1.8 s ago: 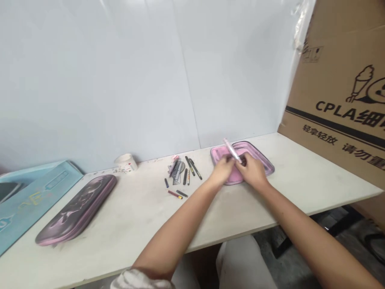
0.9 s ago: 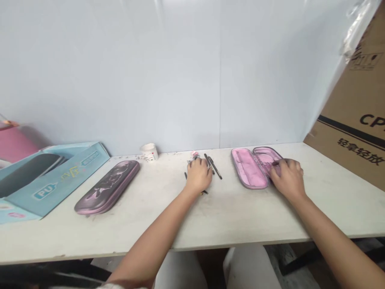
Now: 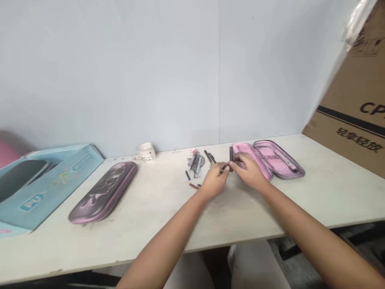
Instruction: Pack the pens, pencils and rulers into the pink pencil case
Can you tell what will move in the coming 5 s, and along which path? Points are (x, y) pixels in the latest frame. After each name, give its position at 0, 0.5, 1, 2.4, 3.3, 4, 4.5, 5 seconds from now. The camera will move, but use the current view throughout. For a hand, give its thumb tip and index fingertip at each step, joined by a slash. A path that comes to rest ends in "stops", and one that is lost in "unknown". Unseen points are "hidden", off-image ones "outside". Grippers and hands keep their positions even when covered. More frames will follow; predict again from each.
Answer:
black marker: (231, 157) (284, 156) (283, 160) (279, 163) stops
pale pen with pink end: (193, 159) (193, 159) (193, 159) (231, 156) (208, 164) (211, 162) (217, 161) (214, 168)
left hand: (229, 168)/(232, 170) (282, 170)/(275, 163) (237, 157)/(235, 155) (208, 163)/(211, 171) (199, 160)/(198, 162) (198, 160)/(196, 162) (190, 157)/(188, 163) (187, 160)/(183, 161)
right hand: (231, 163)/(232, 164) (284, 159)/(288, 160) (289, 162)/(291, 162) (224, 151)/(225, 151) (214, 162)/(214, 166) (214, 162)/(214, 161) (215, 164)/(214, 163) (207, 188)/(209, 185)

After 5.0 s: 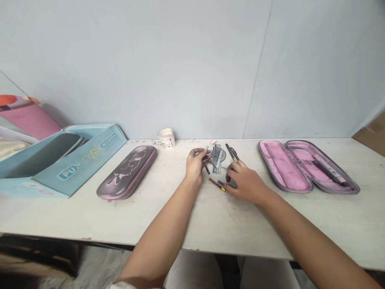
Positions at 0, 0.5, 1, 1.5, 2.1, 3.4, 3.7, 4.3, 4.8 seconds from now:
pale pen with pink end: (234, 162) (230, 169) (232, 164) (227, 164) (233, 166) (235, 161) (232, 161) stops
black pen cap: (222, 184) (240, 154) (244, 154) (230, 157) (211, 144) hidden hidden hidden hidden
left hand: (208, 151)/(203, 151) (226, 159)/(226, 153) (232, 167)/(237, 162) (228, 168)/(232, 158) (212, 154)/(212, 149) (222, 165)/(227, 156) (221, 165)/(226, 155) stops
right hand: (227, 184)/(229, 182) (239, 161)/(237, 150) (241, 156)/(242, 151) (228, 169)/(230, 148) (240, 168)/(238, 165) (243, 159)/(241, 160) (241, 158)/(240, 159) (240, 157)/(239, 161) (240, 158)/(238, 157)

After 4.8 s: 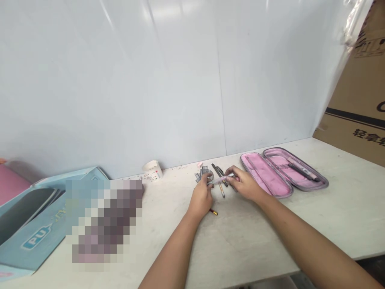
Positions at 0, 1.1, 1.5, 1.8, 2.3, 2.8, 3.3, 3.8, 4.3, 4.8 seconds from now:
pale pen with pink end: (221, 179) (213, 177) (226, 182) (227, 187) (229, 181) (271, 146) (280, 155) (288, 163) (295, 170) (295, 170)
dark blue pen cap: (198, 191) (198, 191) (198, 191) (198, 191) (198, 191) (198, 191) (198, 191) (198, 191) (198, 195) (206, 190)
dark blue pen: hidden hidden hidden hidden (206, 174) (206, 174) (206, 174) (206, 174) (187, 189) (196, 190)
left hand: (210, 186)/(212, 175) (214, 179)/(217, 180) (226, 190)/(224, 193) (228, 191)/(226, 195) (233, 190)/(235, 201) (269, 167)/(269, 165) (290, 165)/(288, 164) (235, 180)/(237, 177) (186, 191)/(189, 191) (203, 191)/(203, 189)
right hand: (227, 177)/(226, 176) (222, 180)/(225, 187) (240, 160)/(242, 157) (235, 165)/(235, 162) (229, 172)/(223, 178) (270, 153)/(267, 155) (292, 158)/(294, 158) (289, 161)/(293, 160) (198, 195)/(202, 190) (206, 194)/(206, 188)

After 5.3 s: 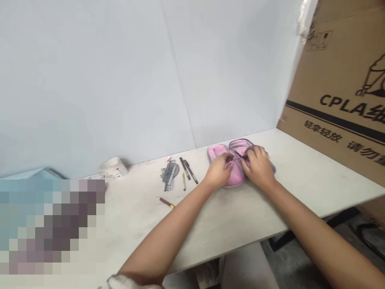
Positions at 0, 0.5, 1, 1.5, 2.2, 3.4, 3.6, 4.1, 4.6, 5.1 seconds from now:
dark blue pen: (238, 156) (259, 159) (250, 161) (256, 170) stops
short pale patterned pencil: (184, 181) (184, 181) (184, 181) (180, 183) (192, 170) (179, 186) (180, 183) (179, 185) (179, 193) (180, 186)
small pink and white pencil sharpener: (168, 159) (168, 159) (168, 159) (168, 159) (168, 164) (173, 187) (174, 182) (173, 185) (179, 191) (177, 185)
left hand: (232, 166)/(234, 158) (252, 165)/(254, 156) (179, 180)/(184, 174) (163, 188)/(168, 182) (159, 169)/(161, 170) (167, 182)/(165, 192) (166, 179)/(172, 181) (168, 188)/(174, 183) (173, 196)/(176, 193) (174, 189)/(174, 189)
right hand: (242, 161)/(243, 158) (258, 159)/(261, 159) (245, 165)/(248, 163) (181, 188)/(185, 186) (198, 173)/(199, 171) (185, 184)/(184, 183) (185, 183)/(185, 182) (184, 186)/(184, 186) (178, 193)/(186, 203) (183, 189)/(185, 195)

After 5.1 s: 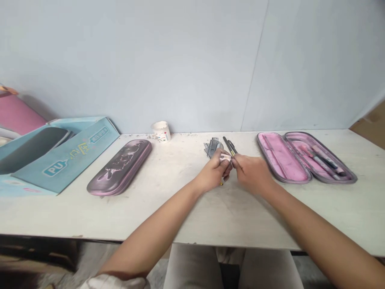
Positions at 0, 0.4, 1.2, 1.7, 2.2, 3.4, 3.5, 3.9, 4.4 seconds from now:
short pale patterned pencil: (232, 159) (230, 158) (231, 162) (235, 154) (235, 154) (235, 153) (235, 153) (260, 148) (316, 151)
small pink and white pencil sharpener: (224, 157) (222, 157) (222, 159) (218, 155) (219, 155) (220, 155) (221, 155) (241, 150) (294, 153)
left hand: (233, 160)/(230, 160) (230, 157)/(228, 159) (229, 161)/(228, 161) (224, 153)/(223, 153) (224, 153)/(225, 154) (226, 155)/(226, 154) (226, 154)/(226, 153) (250, 149)/(245, 150) (303, 155)/(293, 157)
right hand: (236, 162)/(236, 169) (235, 160)/(235, 165) (234, 164)/(234, 171) (238, 158)/(236, 150) (239, 158)/(232, 147) (239, 159)/(231, 147) (239, 159)/(232, 146) (257, 148)/(252, 144) (313, 152)/(314, 152)

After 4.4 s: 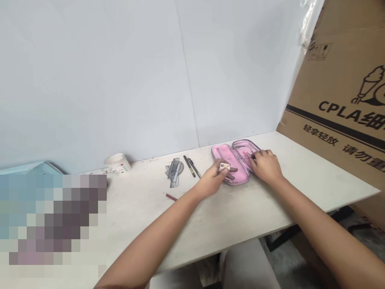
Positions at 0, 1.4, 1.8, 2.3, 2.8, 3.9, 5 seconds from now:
short pale patterned pencil: (253, 157) (122, 183) (124, 179) (136, 169) hidden hidden (257, 168)
small pink and white pencil sharpener: (224, 167) (108, 184) (102, 184) (123, 175) (132, 173) (119, 173) (245, 142)
left hand: (231, 167)/(229, 169) (106, 183)/(104, 181) (102, 189)/(109, 183) (124, 179)/(129, 173) (134, 177)/(138, 172) (121, 174)/(123, 171) (241, 147)/(243, 140)
right hand: (250, 159)/(254, 158) (125, 189)/(128, 187) (128, 183)/(129, 180) (131, 171)/(128, 170) (137, 175)/(138, 171) (130, 165)/(129, 165) (249, 142)/(246, 140)

